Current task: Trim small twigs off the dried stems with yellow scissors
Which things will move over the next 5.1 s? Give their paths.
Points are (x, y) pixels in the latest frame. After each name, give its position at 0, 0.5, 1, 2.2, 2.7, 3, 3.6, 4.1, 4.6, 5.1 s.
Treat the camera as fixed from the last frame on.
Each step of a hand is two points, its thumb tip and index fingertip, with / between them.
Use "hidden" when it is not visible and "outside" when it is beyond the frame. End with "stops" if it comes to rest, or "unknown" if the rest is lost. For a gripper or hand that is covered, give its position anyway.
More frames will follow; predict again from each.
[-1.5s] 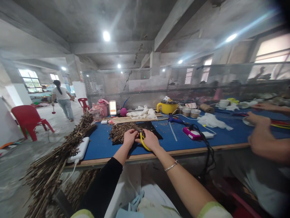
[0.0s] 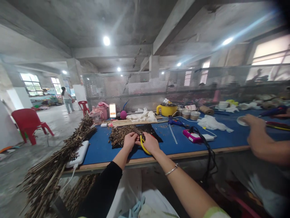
left hand: (139, 134)/(139, 135) (137, 133)/(138, 134) (138, 134)/(138, 136) (137, 134)/(138, 135) (136, 133)/(137, 134) (136, 134)/(138, 136) (136, 132)/(136, 132) (122, 127)/(123, 128) (121, 125)/(121, 126) (124, 111)/(123, 111)

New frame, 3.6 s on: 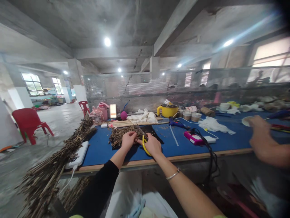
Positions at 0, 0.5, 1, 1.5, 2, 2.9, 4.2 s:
yellow-handled scissors: (143, 140) (144, 139) (144, 139) (144, 139) (149, 136) (152, 130) (159, 131)
dried stem with small twigs: hidden hidden hidden (121, 114) (133, 131) (132, 138) (148, 121)
left hand: (136, 133)/(136, 133) (122, 128)/(123, 129) (122, 125)/(122, 126) (124, 112)/(123, 112) (135, 131)/(135, 131) (136, 134)/(139, 134) (142, 142)/(141, 142)
right hand: (139, 140)/(146, 137) (140, 139)/(146, 135) (141, 140)/(146, 135) (141, 139)/(146, 134) (142, 134)/(147, 142) (150, 133)/(149, 124) (152, 134)/(153, 129)

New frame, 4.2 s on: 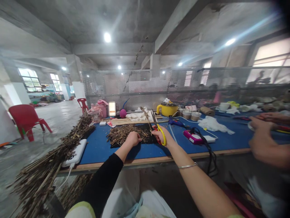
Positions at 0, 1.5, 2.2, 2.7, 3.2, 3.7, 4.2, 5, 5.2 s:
yellow-handled scissors: (159, 130) (165, 133) (151, 137) (148, 136) (151, 135) (147, 135) stops
dried stem with small twigs: (148, 120) (156, 124) (141, 128) (139, 131) (137, 143) (142, 148) stops
left hand: (142, 141)/(141, 140) (144, 132)/(144, 131) (140, 125)/(141, 127) (137, 124)/(138, 126) (140, 129)/(139, 132) (142, 137)/(143, 136) stops
right hand: (152, 132)/(153, 127) (158, 132)/(160, 128) (145, 138)/(144, 133) (141, 140)/(143, 134) (143, 135)/(148, 136) (139, 134)/(145, 136) (142, 136)/(149, 140) (141, 136)/(147, 134) (140, 136)/(146, 136)

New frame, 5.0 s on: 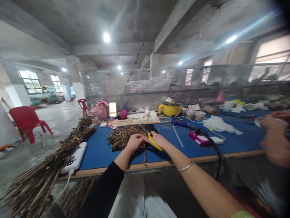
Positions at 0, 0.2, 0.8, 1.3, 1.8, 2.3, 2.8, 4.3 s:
left hand: (145, 140)/(145, 140) (145, 141)/(146, 140) (145, 140)/(144, 138) (146, 140)/(144, 139) (144, 136)/(142, 135) (146, 140)/(145, 137) (144, 137)/(143, 134) (144, 137)/(143, 134)

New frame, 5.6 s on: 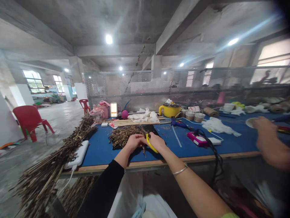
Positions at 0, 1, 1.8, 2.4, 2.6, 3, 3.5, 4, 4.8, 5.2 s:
yellow-handled scissors: (148, 140) (147, 140) (147, 140) (149, 142) (153, 145) (149, 141) (146, 140) stops
right hand: (142, 139)/(149, 137) (141, 141)/(149, 138) (142, 140)/(148, 138) (143, 144)/(150, 143) (146, 145)/(153, 145) (142, 143)/(150, 139) (141, 141)/(148, 138) (141, 142)/(149, 140) (140, 142)/(149, 137) (140, 141)/(148, 137)

